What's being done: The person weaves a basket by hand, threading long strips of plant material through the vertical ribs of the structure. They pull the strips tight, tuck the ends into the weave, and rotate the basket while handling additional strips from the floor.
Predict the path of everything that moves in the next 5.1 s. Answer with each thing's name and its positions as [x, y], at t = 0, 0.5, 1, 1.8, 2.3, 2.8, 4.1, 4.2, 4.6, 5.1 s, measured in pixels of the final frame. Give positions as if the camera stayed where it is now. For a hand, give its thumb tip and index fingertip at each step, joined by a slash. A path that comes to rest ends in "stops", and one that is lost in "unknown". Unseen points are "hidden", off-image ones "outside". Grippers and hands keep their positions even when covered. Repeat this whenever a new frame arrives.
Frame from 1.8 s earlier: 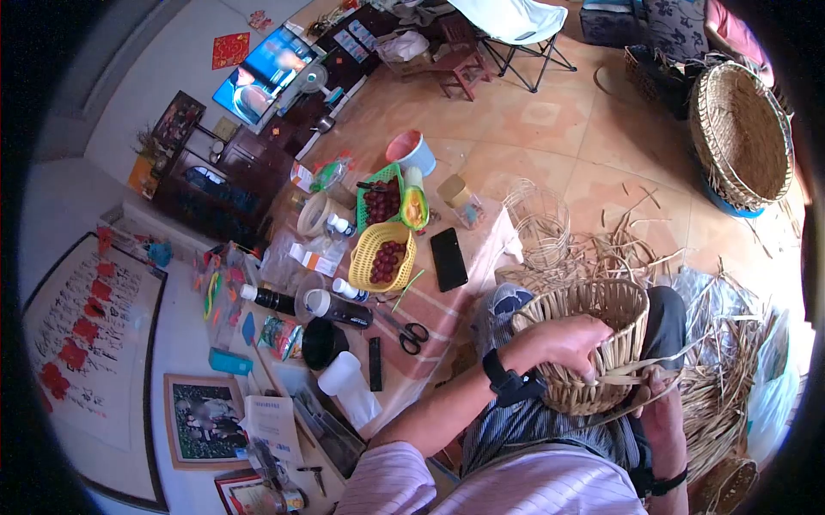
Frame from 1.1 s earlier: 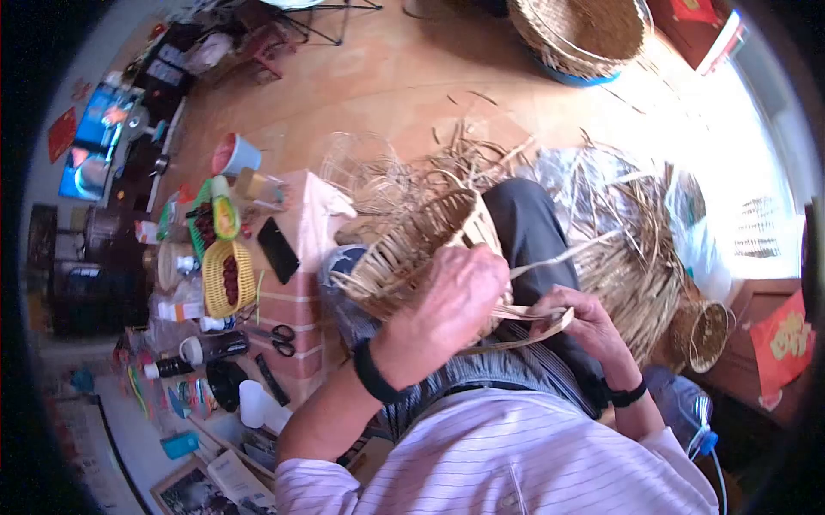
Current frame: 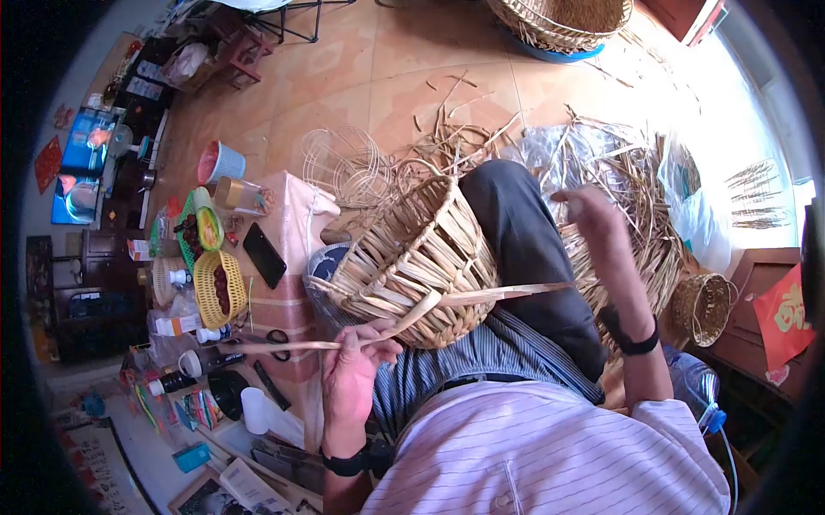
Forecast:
small woven basket with handles: [415, 264] [417, 264] [406, 266] [411, 276] [398, 275] [406, 261] [416, 263] [417, 263] [408, 272] [408, 268]
long dried reed strip: [513, 291] [503, 301] [506, 297] [475, 287] [347, 239] [302, 250] [413, 255] [419, 251] [432, 256] hidden
long dried reed strip: [348, 342] [392, 344] stops
left hand: [347, 332]/[377, 337] [381, 292]/[362, 276] [431, 253]/[419, 269] [415, 278]/[430, 274] [276, 209]/[271, 213] [227, 203]/[227, 209] [406, 284]/[421, 265] [412, 281]/[433, 263] [407, 279]/[429, 266] [405, 282]/[418, 271]
right hand: [575, 202]/[556, 195] [488, 321]/[479, 303] [496, 324]/[497, 311] [449, 303]/[472, 303] [457, 298]/[459, 279] [465, 299]/[475, 275] [450, 296]/[463, 284] [453, 304]/[464, 289] [447, 294]/[457, 284] [443, 297]/[445, 278]

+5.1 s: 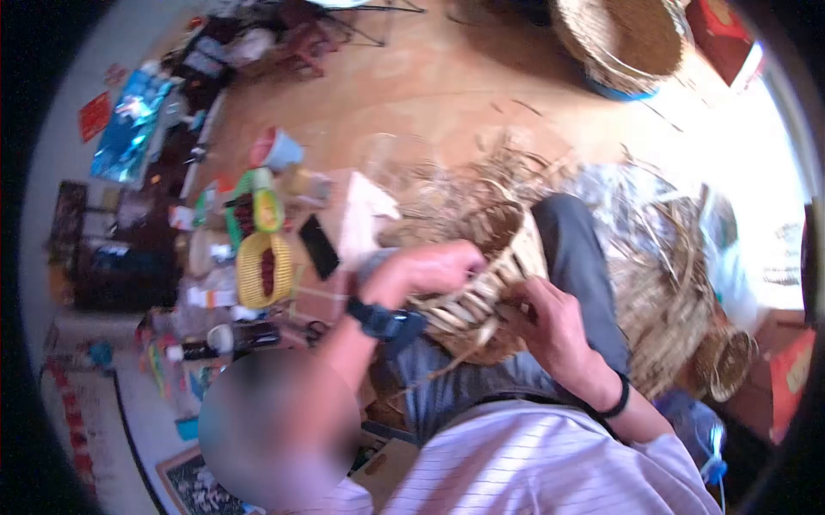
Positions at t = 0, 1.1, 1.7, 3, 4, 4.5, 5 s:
small woven basket with handles: [474, 283] [489, 276] [488, 277] [494, 275] [493, 268] stops
long dried reed strip: hidden [516, 283] [517, 288] [526, 283] [530, 272] [535, 268] [531, 257]
long dried reed strip: [445, 367] [445, 367] [445, 367] [445, 367] [482, 329] [500, 309] [503, 305]
left hand: [469, 296]/[480, 287] [487, 276]/[488, 270] [476, 299]/[489, 294] [499, 303]/[500, 267] [508, 324]/[510, 306] [510, 303]/[507, 267] [511, 304]/[502, 264]
right hand: [504, 315]/[510, 298] [514, 299]/[528, 282] [518, 306]/[523, 288] [548, 284]/[544, 270] [558, 261]/[557, 257] [565, 256]/[569, 250] [561, 230]/[565, 226]

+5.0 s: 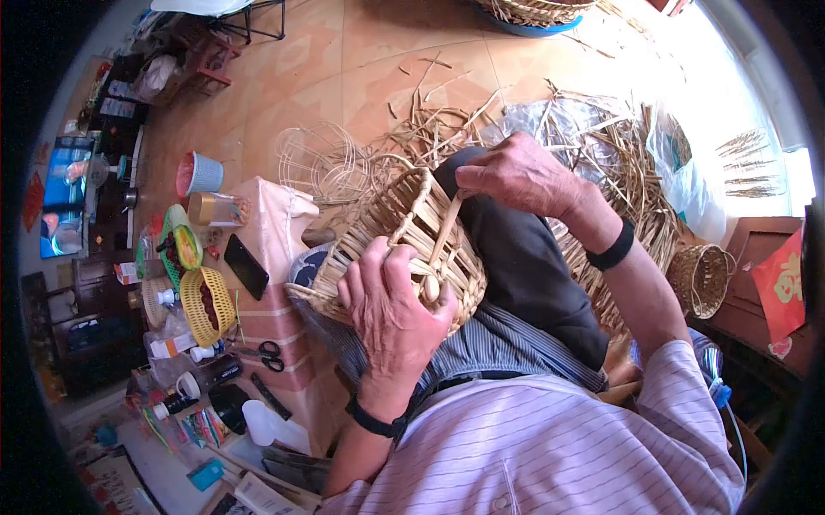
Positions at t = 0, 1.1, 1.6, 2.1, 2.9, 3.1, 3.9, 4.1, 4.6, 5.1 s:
small woven basket with handles: [401, 247] [409, 251] [384, 268] [374, 276] [384, 275] [381, 274] [375, 267] [382, 260] [375, 268] [390, 252]
long dried reed strip: [447, 227] [485, 243] [436, 287] [421, 313] [422, 301] [424, 319] [397, 299] [410, 289] [385, 294] [464, 277]
long dried reed strip: [431, 286] [404, 340] [404, 340] [404, 340] [404, 340] [404, 340] [404, 340] [404, 340] [404, 340] [374, 306]
left hand: [434, 286]/[407, 248] [406, 271]/[377, 235] [404, 292]/[385, 278] [400, 289]/[387, 268] [403, 288]/[395, 265] [402, 299]/[395, 274] [384, 319]/[383, 277] [386, 317]/[385, 288] [382, 297]/[379, 275] [377, 292]/[373, 278]
right hand: [476, 188]/[480, 183] [526, 230]/[536, 221] [452, 297]/[445, 274] [445, 301]/[439, 281] [455, 300]/[447, 279] [459, 310]/[452, 300] [435, 305]/[453, 288] [448, 295]/[466, 283] [432, 273]/[438, 258] [372, 364]/[363, 349]

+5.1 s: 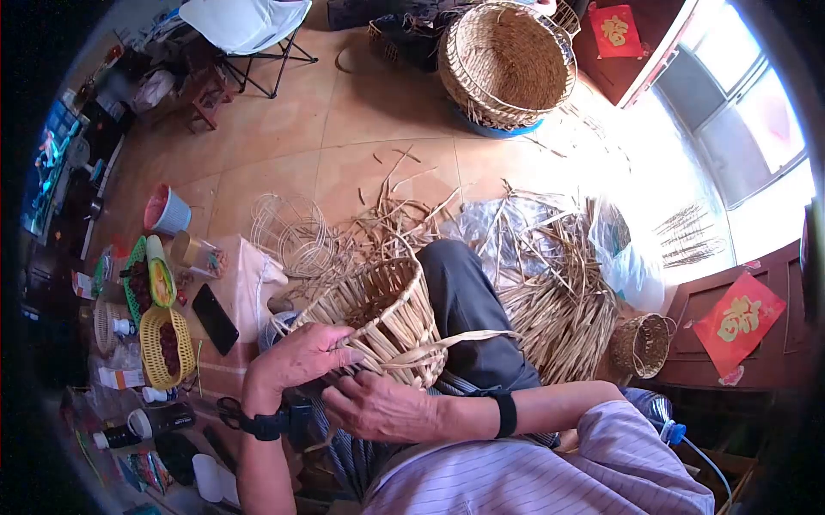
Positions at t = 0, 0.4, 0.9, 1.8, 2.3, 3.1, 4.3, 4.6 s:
small woven basket with handles: [374, 324] [375, 333] [371, 336] [371, 337] [366, 328] [376, 325] [372, 342] [370, 340]
long dried reed strip: [462, 337] [462, 337] [462, 337] [371, 371] [287, 390] [330, 413] [339, 331] [339, 331]
long dried reed strip: [355, 371] [386, 414] [458, 341] [407, 391] hidden hidden hidden hidden
left hand: [363, 357]/[355, 346] [364, 355]/[363, 346] [367, 347]/[365, 338] [328, 358]/[342, 363] [333, 391]/[361, 403] [326, 361]/[335, 349] [344, 257]/[348, 266] [354, 306]/[349, 311]
right hand: [352, 421]/[344, 408] [419, 410]/[412, 401] [463, 345]/[457, 359] [427, 410]/[435, 401] [410, 404]/[417, 399] [391, 373]/[400, 369] [401, 379]/[381, 358] [413, 370]/[402, 355]

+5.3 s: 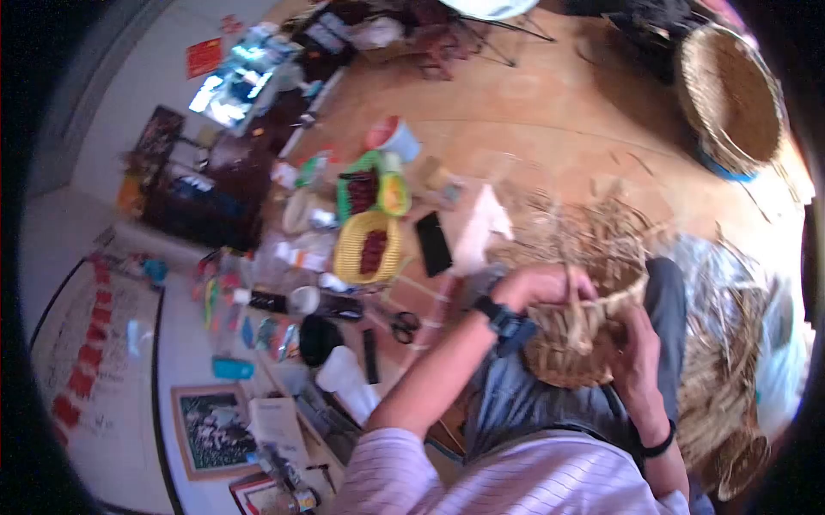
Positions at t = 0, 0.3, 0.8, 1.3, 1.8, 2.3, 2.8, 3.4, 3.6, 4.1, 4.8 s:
small woven basket with handles: [583, 322] [576, 323] [577, 323] [585, 317] [595, 311] [604, 309] [590, 310] [578, 320] [580, 320] [600, 313] [598, 307]
long dried reed strip: [572, 294] [572, 294] [572, 294] [572, 294] [572, 294] [572, 294] [572, 294] [586, 309] [571, 317] [633, 325] [676, 370]
long dried reed strip: hidden hidden hidden [636, 346] [621, 348] [623, 344] [628, 335] [661, 345] [663, 347] [638, 338] [583, 345]
left hand: [580, 317]/[586, 314] [579, 323]/[584, 323] [576, 321]/[580, 323] [593, 284]/[594, 300] [596, 364]/[598, 328] [593, 351]/[586, 328] [591, 308]/[579, 312] [570, 334]/[573, 313] [574, 337]/[577, 325] [590, 326]/[600, 297] [625, 354]/[626, 344]
right hand: [601, 340]/[615, 319] [605, 344]/[613, 325] [602, 355]/[606, 335] [677, 359]/[681, 352] [611, 359]/[614, 342] [641, 357]/[633, 341] [643, 333]/[648, 319] [614, 333]/[602, 345] [625, 350]/[607, 359] [682, 347]/[673, 352] [747, 357]/[739, 352]

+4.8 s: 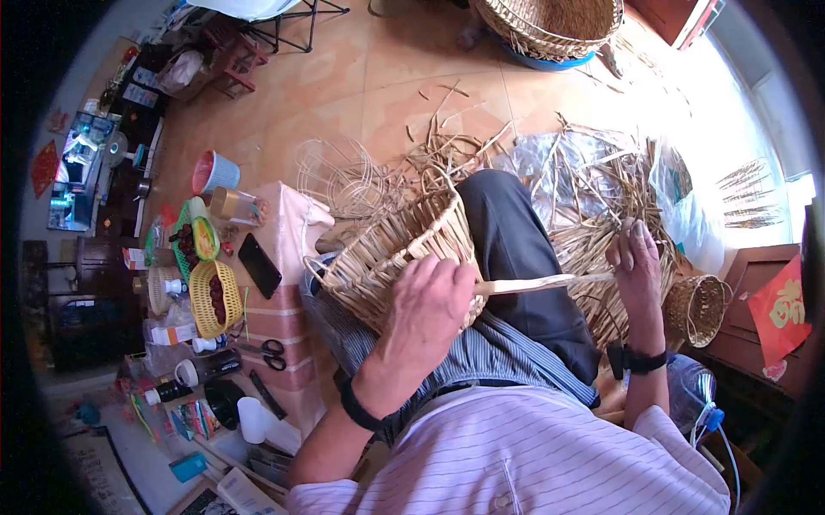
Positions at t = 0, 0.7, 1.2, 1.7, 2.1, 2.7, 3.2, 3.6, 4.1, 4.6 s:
small woven basket with handles: [405, 261] [403, 272] [400, 274] [400, 269] [396, 275] stops
long dried reed strip: [541, 282] [437, 374] stops
long dried reed strip: [411, 305] [355, 335] [380, 356] stops
left hand: [465, 294]/[457, 285] [353, 330]/[375, 345] [339, 268]/[340, 269] [405, 243]/[415, 265] [422, 291]/[406, 273] [421, 290]/[412, 276] [440, 277]/[423, 265] [434, 284]/[422, 265] [428, 283]/[426, 260] [423, 290]/[423, 268]
right hand: [637, 228]/[624, 227] [472, 318]/[487, 323] [470, 325]/[483, 331] [452, 346]/[468, 344] [464, 336]/[469, 336] [448, 305]/[457, 308] [448, 283]/[460, 277] [456, 280]/[454, 270] [451, 278]/[446, 274] [448, 283]/[451, 277]

